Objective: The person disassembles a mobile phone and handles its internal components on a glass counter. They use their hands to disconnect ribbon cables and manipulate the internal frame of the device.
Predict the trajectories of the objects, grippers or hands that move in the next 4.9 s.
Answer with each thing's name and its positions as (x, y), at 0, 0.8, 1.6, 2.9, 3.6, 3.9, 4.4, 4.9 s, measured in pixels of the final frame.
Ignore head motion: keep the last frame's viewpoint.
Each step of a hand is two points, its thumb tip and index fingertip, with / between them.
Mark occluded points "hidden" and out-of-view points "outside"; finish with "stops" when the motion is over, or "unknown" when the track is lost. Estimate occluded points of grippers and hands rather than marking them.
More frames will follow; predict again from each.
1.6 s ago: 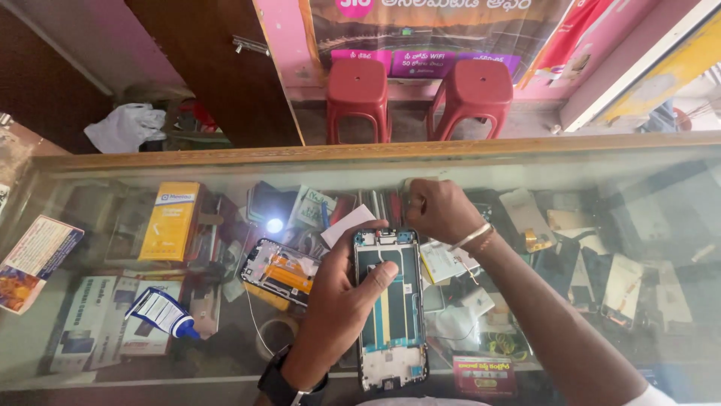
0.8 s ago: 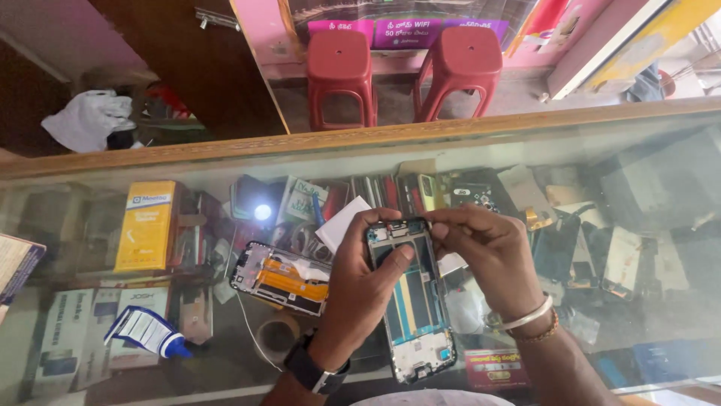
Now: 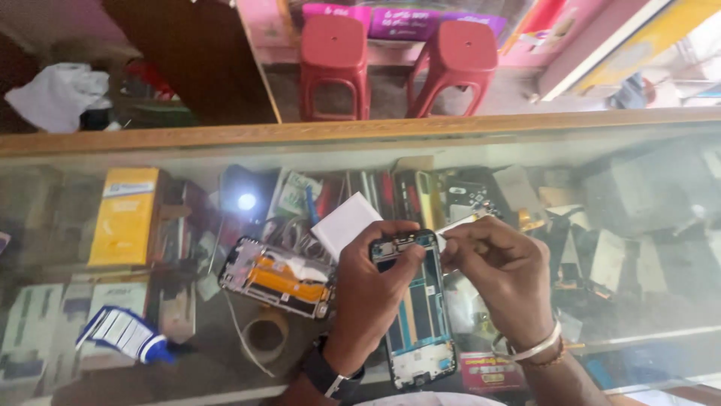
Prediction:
phone frame with blue adhesive strips: (413, 308) (433, 293) (434, 299) (453, 308) (448, 291) (431, 299) (433, 275) (429, 275)
left hand: (420, 250)/(418, 235) (435, 233)/(432, 221) (436, 238)/(432, 226) (433, 264)/(435, 231) (428, 251)/(422, 221) (427, 250)/(427, 233) (409, 240)/(413, 210) (411, 239)/(413, 211)
right hand: (457, 245)/(451, 235) (456, 233)/(454, 224) (458, 236)/(455, 228) (445, 252)/(451, 246) (466, 218)/(463, 213) (469, 217)/(461, 207) (424, 232)/(419, 219) (420, 234)/(417, 222)

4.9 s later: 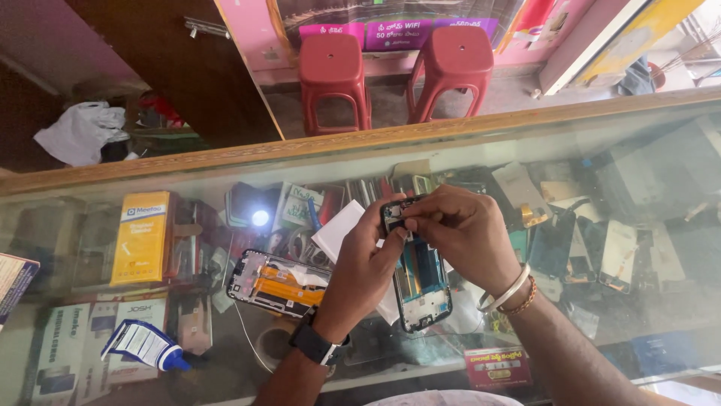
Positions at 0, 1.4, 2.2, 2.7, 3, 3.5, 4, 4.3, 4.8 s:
phone frame with blue adhesive strips: (416, 265) (418, 261) (362, 261) (364, 267) (358, 248) stops
phone body with orange ribbon cables: (282, 285) (282, 285) (282, 285) (282, 285) (282, 285) (282, 303) (285, 291) (296, 286) (310, 304)
left hand: (403, 230)/(405, 202) (414, 241)/(407, 198) (344, 230)/(336, 200) (348, 235)/(330, 212) (248, 274)/(236, 237) (265, 330)/(244, 259) (287, 326)/(244, 285) (307, 289)/(287, 258) (307, 266)/(297, 263)
right hand: (412, 224)/(409, 212) (417, 229)/(417, 231) (440, 205)/(441, 194) (403, 247)/(404, 239) (392, 252)/(395, 249) (360, 306)/(362, 245) (355, 286)/(353, 263) (346, 292)/(344, 278) (354, 294)/(361, 256)

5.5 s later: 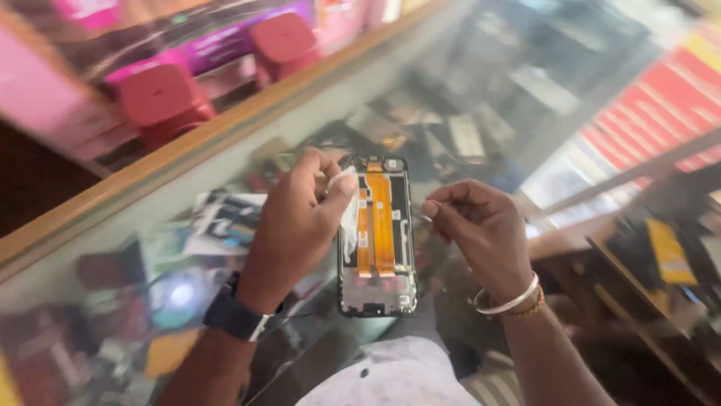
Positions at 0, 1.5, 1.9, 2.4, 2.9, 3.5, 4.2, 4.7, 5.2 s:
phone body with orange ribbon cables: (376, 235) outside outside (342, 201) (256, 215) (263, 209) (278, 218) (275, 220) (264, 215)
left hand: (353, 180)/(345, 170) outside outside (306, 176)/(303, 181) (169, 194)/(219, 169) (198, 177)/(254, 149) (221, 183)/(268, 166) (218, 183)/(270, 162) (224, 187)/(262, 153)
right hand: (431, 205)/(429, 201) outside outside (366, 177)/(352, 155) (282, 199)/(272, 174) (263, 169)/(259, 160) (269, 173)/(271, 166) (269, 180)/(276, 175) (264, 186)/(258, 175)

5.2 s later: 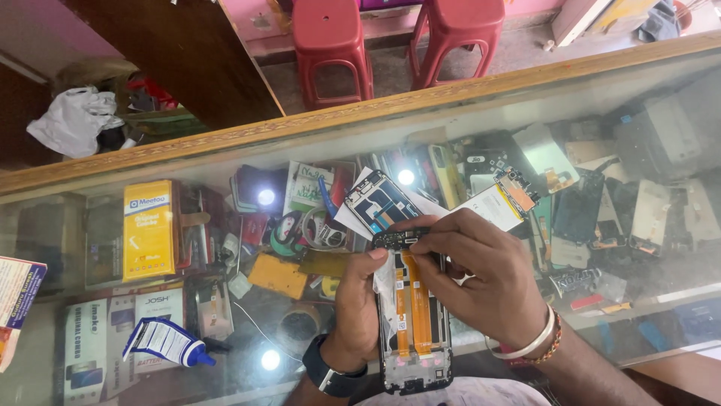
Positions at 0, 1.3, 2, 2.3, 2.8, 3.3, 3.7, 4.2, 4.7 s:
phone body with orange ribbon cables: (412, 309) (396, 295) (389, 281) (380, 265) (354, 244) (355, 243) (363, 244) stops
left hand: (379, 248)/(434, 220) (361, 230)/(397, 210) (331, 219)/(379, 202) (308, 207)/(361, 190) (277, 221)/(318, 183) (283, 223)/(327, 182) (294, 216)/(342, 179) (297, 221)/(351, 184) (303, 227)/(346, 187)
right hand: (419, 259)/(418, 244) (414, 292)/(415, 266) (382, 271)/(401, 279) (388, 261)/(399, 265) (387, 317)/(390, 304) (394, 315)/(399, 311) (391, 305)/(394, 300) (402, 302)/(403, 300) (391, 318)/(382, 284)

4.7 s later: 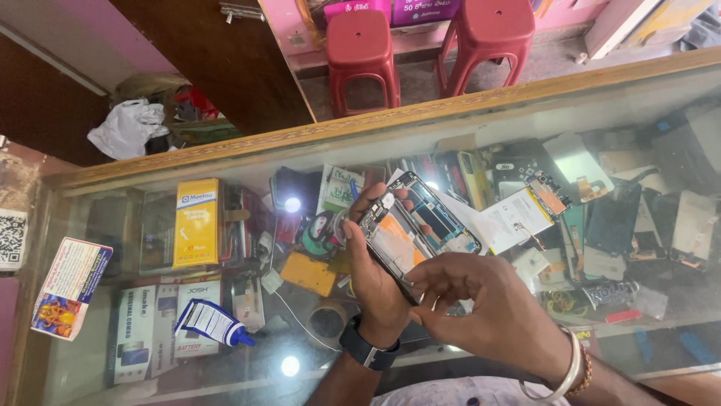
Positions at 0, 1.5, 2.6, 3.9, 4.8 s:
phone body with orange ribbon cables: (400, 246) (426, 268) (440, 305) (423, 324) (420, 336)
left hand: (342, 225)/(381, 190) (366, 226)/(417, 204) (395, 235)/(438, 217) (428, 291)/(415, 266) (420, 296)/(406, 277)
right hand: (422, 315)/(413, 282) (426, 259)/(451, 275) (448, 253)/(439, 222) (437, 284)/(433, 266) (436, 293)/(431, 276)

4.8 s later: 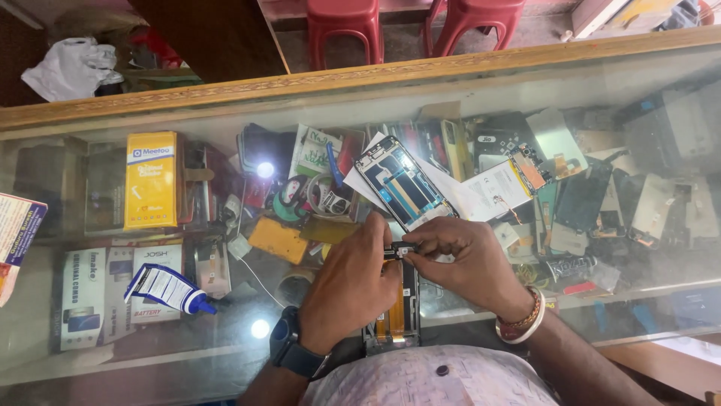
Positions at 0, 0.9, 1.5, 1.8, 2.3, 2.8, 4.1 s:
phone body with orange ribbon cables: (392, 302) (384, 289) (303, 283) (221, 267) (369, 295) (424, 301) (432, 302)
left hand: (395, 261)/(382, 241) (404, 282)/(386, 247) (294, 244)/(273, 214) (182, 221)/(171, 198) (348, 236)/(341, 211) (430, 254)/(428, 223) (404, 246)/(436, 217)
right hand: (411, 259)/(407, 242) (431, 281)/(431, 257) (539, 214)/(532, 202) (530, 218)/(520, 205) (441, 166)/(441, 168) (429, 177)/(441, 172) (495, 222)/(483, 207)

